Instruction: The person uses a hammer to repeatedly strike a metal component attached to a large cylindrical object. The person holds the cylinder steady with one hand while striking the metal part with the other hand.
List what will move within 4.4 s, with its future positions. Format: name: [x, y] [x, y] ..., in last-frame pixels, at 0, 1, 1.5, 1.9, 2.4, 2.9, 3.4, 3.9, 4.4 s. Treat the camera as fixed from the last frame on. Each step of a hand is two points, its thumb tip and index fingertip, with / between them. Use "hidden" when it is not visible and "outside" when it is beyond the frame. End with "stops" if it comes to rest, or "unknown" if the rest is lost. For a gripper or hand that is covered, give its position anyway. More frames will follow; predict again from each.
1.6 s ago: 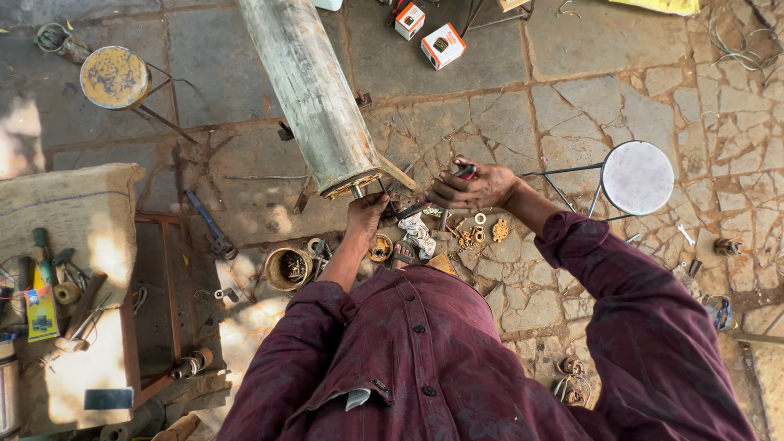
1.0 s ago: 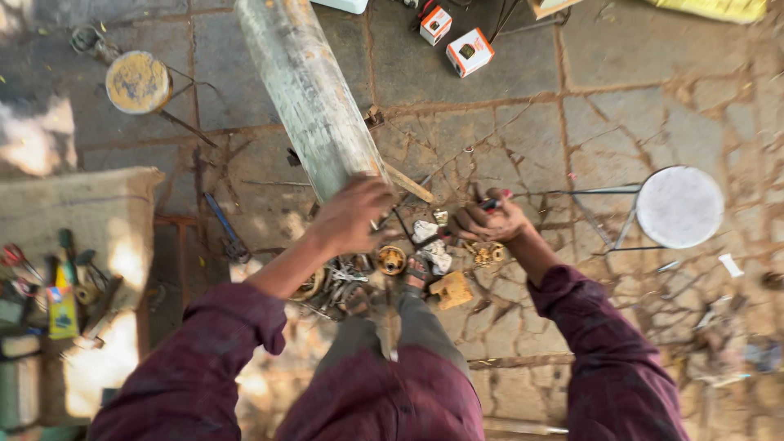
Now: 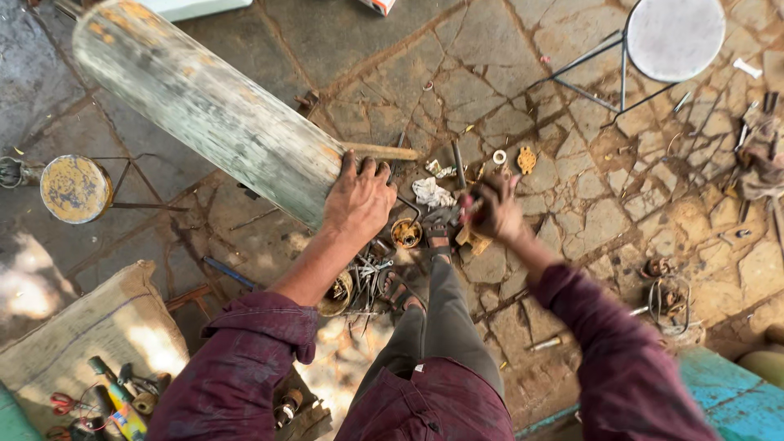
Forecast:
large grey metal cylinder: [214, 110] [232, 102] [232, 103] [231, 107] [236, 123] [241, 92] [247, 92] [246, 121] [244, 98]
red and black handled pliers: [468, 208] [449, 180] [452, 187] [448, 190] [429, 245] [488, 181] [470, 183] [419, 281] [459, 194]
dark L-shaped hex key: [410, 206] [409, 201] [417, 202] [413, 206] [421, 203] [429, 209] [434, 203] [424, 215] [431, 202]
left hand: [384, 199]/[379, 201] [397, 193]/[390, 192] [399, 193]/[387, 198] [398, 193]/[392, 190] [404, 188]/[391, 198] [404, 201]/[398, 207] [405, 197]/[404, 199] [412, 193]/[400, 194] [403, 195]/[385, 213]
right hand: [468, 215]/[470, 188] [451, 160]/[447, 157] [452, 164]/[447, 159] [451, 167]/[454, 159] [405, 285]/[404, 276] [486, 170]/[500, 158] [469, 162]/[481, 154] [410, 305]/[410, 285] [460, 178]/[462, 169]

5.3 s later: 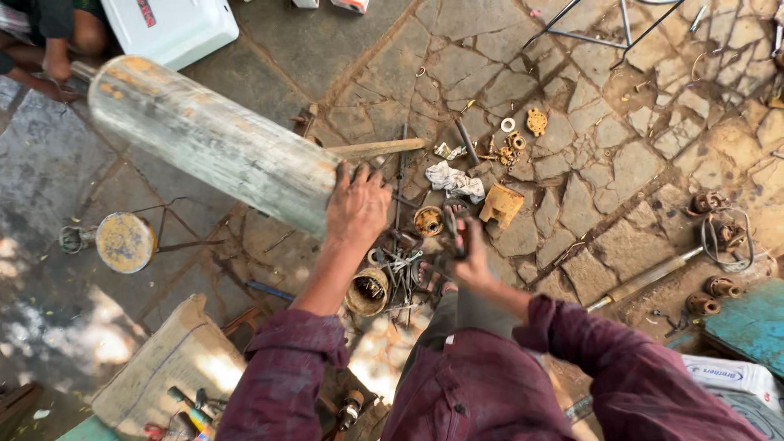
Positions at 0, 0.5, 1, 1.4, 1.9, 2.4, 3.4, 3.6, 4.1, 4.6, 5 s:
large grey metal cylinder: [218, 142] [230, 128] [220, 125] [212, 174] [210, 158] [221, 144] [207, 150] [214, 172] stops
red and black handled pliers: [456, 239] [453, 156] [461, 163] [411, 243] [455, 232] [442, 168] [410, 243] [408, 238] [416, 241] [481, 246] [434, 233]
dark L-shaped hex key: [407, 202] [409, 191] [419, 201] [414, 202] [407, 202] [417, 187] hidden hidden [356, 238] [341, 236] [342, 229]
left hand: [388, 193]/[385, 196] [385, 187]/[377, 204] [394, 191]/[398, 179] [386, 179]/[379, 184] [389, 189]/[388, 187] [391, 188]/[385, 197] [364, 207]/[359, 197] [367, 239]/[367, 226] [370, 237]/[375, 238] [353, 237]/[358, 229] [353, 228]/[359, 222]
right hand: [447, 253]/[457, 222] [457, 134]/[454, 131] [451, 141]/[456, 137] [405, 269]/[403, 271] [450, 231]/[456, 208] [438, 136]/[435, 148] [409, 238]/[411, 221] [405, 233]/[406, 215] [418, 241]/[424, 217] [479, 269]/[473, 256] [449, 254]/[435, 236]

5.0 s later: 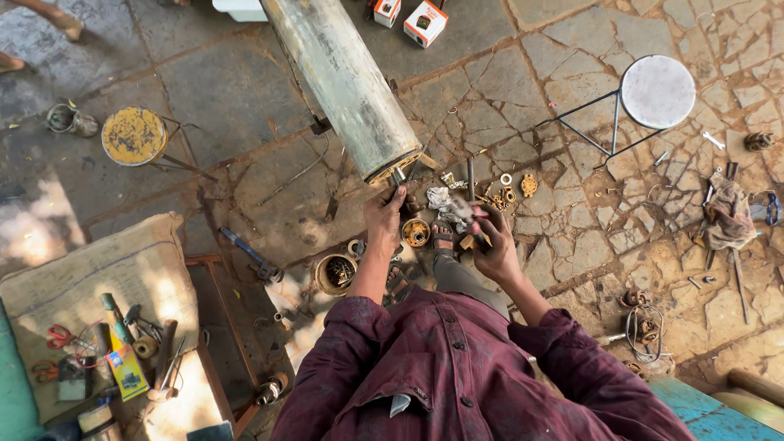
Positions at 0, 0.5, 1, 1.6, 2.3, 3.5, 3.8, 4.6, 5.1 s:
large grey metal cylinder: [339, 74] [339, 74] [339, 74] [326, 53] [330, 56] [330, 31] [326, 60] [352, 34] [336, 36]
red and black handled pliers: [473, 219] [453, 189] [452, 183] [465, 185] [496, 222] [470, 176] [459, 231] [518, 137] [449, 219]
dark L-shaped hex key: [397, 184] [396, 182] [396, 187] [439, 201] [463, 174] hidden hidden [489, 156] [472, 176]
left hand: [404, 189]/[407, 187] [404, 184]/[404, 183] [403, 187]/[401, 193] [442, 187]/[450, 169] [461, 169]/[434, 171] [461, 166]/[458, 159] [461, 169]/[453, 164] [461, 169]/[455, 168] [462, 163]/[462, 156]
right hand: [478, 243]/[475, 220] [471, 183]/[460, 179] [458, 172]/[455, 170] [465, 152]/[469, 149] [491, 218]/[504, 203] [465, 166]/[475, 159] [451, 248]/[454, 232] [528, 100]/[536, 101] [440, 207]/[443, 201]

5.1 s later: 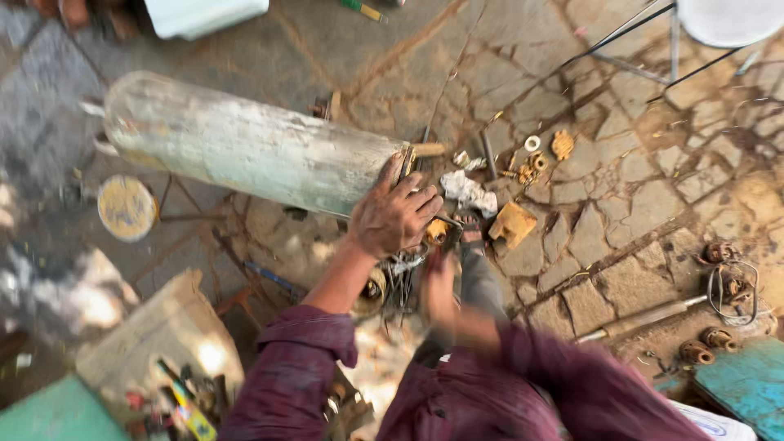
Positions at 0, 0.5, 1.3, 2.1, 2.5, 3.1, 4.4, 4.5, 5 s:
large grey metal cylinder: [254, 145] [238, 153] [246, 148] [255, 150] [248, 150] [241, 158] [247, 173] [245, 175] [237, 151]
red and black handled pliers: [439, 261] [489, 269] [467, 222] [465, 214] [462, 217] [497, 273] [435, 290] [440, 297] [461, 220]
dark L-shaped hex key: [451, 223] [430, 243] [436, 241] [432, 239] [430, 247] [423, 247] hidden hidden [416, 251]
left hand: [434, 218]/[436, 204] [420, 254]/[408, 229] [423, 238]/[427, 220] [419, 240]/[429, 221] [423, 238]/[425, 222] [417, 249]/[406, 235] [422, 231]/[417, 216] [423, 237]/[417, 222] [404, 252]/[408, 231]
right hand: [427, 249]/[431, 242] [485, 261]/[496, 242] [470, 188]/[466, 188] [465, 173]/[466, 173] [448, 195]/[459, 190] [478, 263]/[504, 237] [417, 341]/[418, 334] [428, 334]/[428, 324] [466, 196]/[466, 190]

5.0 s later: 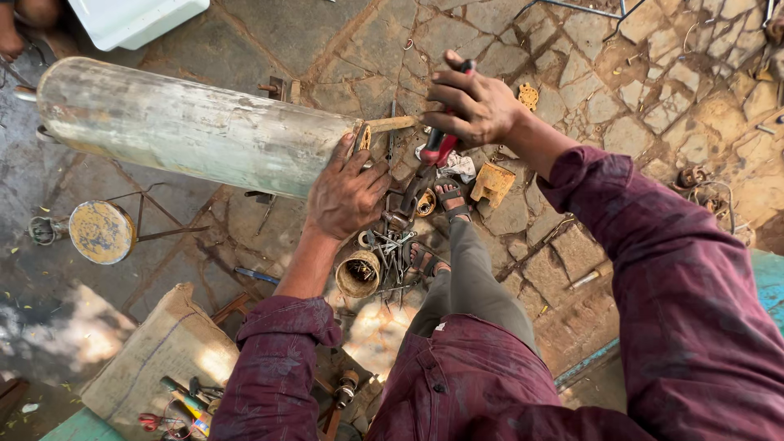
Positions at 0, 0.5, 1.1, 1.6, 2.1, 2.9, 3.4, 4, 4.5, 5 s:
large grey metal cylinder: [198, 127] [200, 130] [207, 132] [182, 132] [190, 131] [180, 134] [170, 152] [179, 145] [178, 148] [186, 134]
red and black handled pliers: [434, 153] [429, 153] [416, 227] [457, 179] [430, 131] [412, 218] [393, 248] [451, 246] [446, 188] [418, 134]
dark L-shaped hex key: [397, 192] [401, 190] [394, 192] [388, 194] [392, 189] hidden hidden hidden hidden [380, 192]
left hand: [387, 199]/[386, 178] [390, 191]/[390, 172] [385, 177]/[385, 163] [384, 206]/[373, 178] [389, 196]/[374, 174] [382, 150]/[372, 137] [363, 193]/[375, 174] [358, 192]/[372, 181] [351, 194]/[364, 181] [355, 194]/[372, 182]
right hand: [434, 130]/[430, 119] [427, 127]/[421, 116] [403, 234]/[408, 230] [446, 166]/[454, 141] [425, 84]/[426, 88] [405, 244]/[400, 252] [390, 279]/[386, 262] [439, 277]/[437, 263] [443, 189]/[445, 159] [411, 91]/[409, 96]

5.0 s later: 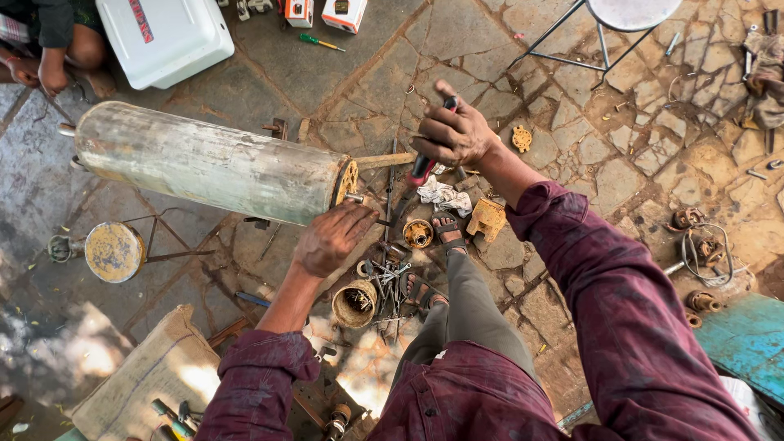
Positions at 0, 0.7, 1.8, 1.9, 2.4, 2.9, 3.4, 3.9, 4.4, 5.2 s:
large grey metal cylinder: [212, 163] [198, 154] [202, 171] [211, 165] [199, 170] [205, 174] [209, 173] [221, 159] [217, 142] [175, 160]
red and black handled pliers: [420, 173] [425, 183] [402, 264] [410, 268] [459, 261] [465, 216] [454, 174] [432, 136] [431, 147] [440, 235]
dark L-shaped hex key: [383, 223] [378, 232] hidden hidden hidden hidden hidden [397, 184] [403, 192] [381, 209]
left hand: [360, 223]/[377, 213] [357, 232]/[344, 157] [370, 218]/[383, 195] [376, 214]/[382, 208] [377, 200]/[389, 185] [386, 198]/[392, 187] [386, 186]/[381, 189] [379, 186]/[383, 185] [386, 195]/[385, 169] [361, 191]/[362, 209]
right hand: [416, 133]/[413, 139] [429, 128]/[428, 131] [395, 295]/[393, 296] [402, 298]/[401, 295] [445, 292]/[442, 289] [455, 246]/[457, 216] [448, 167]/[462, 137] [435, 110]/[428, 104] [429, 115]/[434, 107] [440, 237]/[443, 201]

